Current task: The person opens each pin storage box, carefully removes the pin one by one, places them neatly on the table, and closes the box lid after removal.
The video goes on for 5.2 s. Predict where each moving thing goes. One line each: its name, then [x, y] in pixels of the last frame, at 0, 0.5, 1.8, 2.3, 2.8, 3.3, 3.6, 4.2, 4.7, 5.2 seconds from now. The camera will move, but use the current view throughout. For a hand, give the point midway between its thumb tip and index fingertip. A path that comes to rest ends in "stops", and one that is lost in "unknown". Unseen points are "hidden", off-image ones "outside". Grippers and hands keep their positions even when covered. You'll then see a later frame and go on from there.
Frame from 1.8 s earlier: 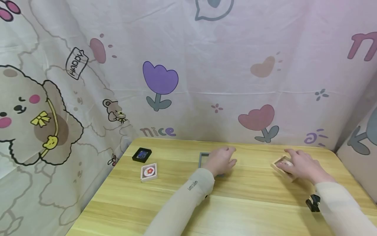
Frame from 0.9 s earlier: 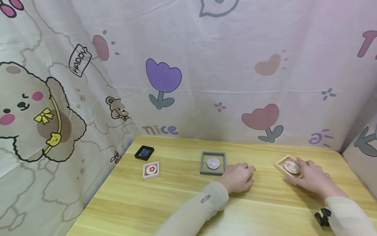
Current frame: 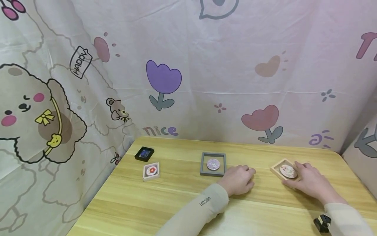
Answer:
beige clear-window pin box: [286, 172] [283, 174] [268, 182] [263, 185] [258, 183] [252, 184] [249, 184] [243, 185] [241, 186] [237, 188]
round cream illustrated pin badge: [288, 171] [286, 173] [271, 181] [265, 184] [260, 182] [253, 182] [250, 183] [243, 183] [241, 184] [237, 186]
left hand: [252, 180] [250, 185] [247, 194] [244, 193] [241, 189] [240, 184] [238, 184] [230, 184] [228, 185] [227, 189]
right hand: [288, 172] [286, 176] [268, 186] [263, 189] [258, 186] [253, 186] [250, 187] [244, 187] [241, 189] [237, 190]

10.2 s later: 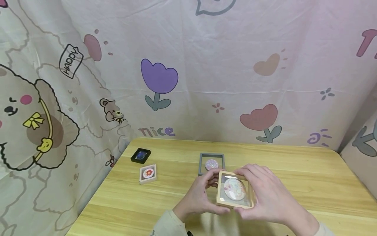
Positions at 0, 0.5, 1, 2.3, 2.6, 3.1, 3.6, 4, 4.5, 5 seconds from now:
beige clear-window pin box: [235, 190] [235, 189] [235, 188] [235, 184] [235, 181] [235, 179] stops
right hand: [232, 194] [232, 191] [231, 186] [242, 167] [244, 166] [244, 165] [244, 165] [246, 163] [252, 162] [246, 170]

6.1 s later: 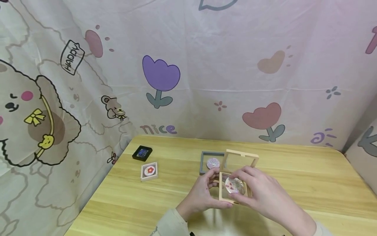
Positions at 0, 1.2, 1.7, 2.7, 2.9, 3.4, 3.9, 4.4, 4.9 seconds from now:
beige clear-window pin box: [236, 174] [235, 173] [233, 173] [224, 168] stops
round cream illustrated pin badge: [234, 186] [240, 185] [246, 185] [269, 187] [267, 192] [265, 201] [265, 204] [265, 207] [265, 209]
left hand: [226, 188] [225, 187] [224, 186] [215, 178] stops
right hand: [227, 190] [232, 188] [238, 188] [259, 190] [259, 195] [258, 204] [260, 208] [260, 211] [259, 212]

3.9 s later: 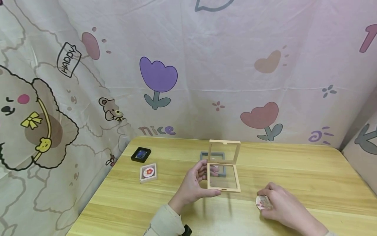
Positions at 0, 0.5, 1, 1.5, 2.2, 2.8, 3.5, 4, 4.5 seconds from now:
beige clear-window pin box: [224, 168] [224, 168] [224, 169] [224, 168] [227, 172] [234, 179] [233, 180] [233, 181] [231, 183]
left hand: [215, 178] [215, 178] [215, 178] [215, 178] [218, 182] [224, 189] [224, 188] [221, 184] [219, 182]
right hand: [259, 207] [259, 210] [258, 211] [257, 210] [256, 173] [248, 163] [248, 163] [245, 164] [243, 167]

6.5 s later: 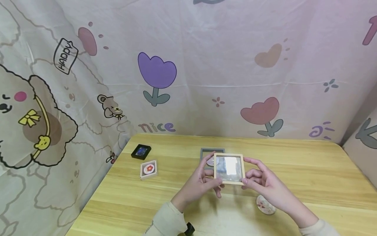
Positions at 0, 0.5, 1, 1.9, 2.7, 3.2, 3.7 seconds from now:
beige clear-window pin box: [229, 168] [229, 168] [230, 168] [233, 168] [241, 170] [247, 169] [260, 167]
left hand: [216, 167] [216, 168] [217, 169] [220, 169] [228, 170] [229, 174] [220, 177]
right hand: [241, 171] [241, 170] [242, 170] [240, 169] [239, 171] [247, 172] [258, 169]

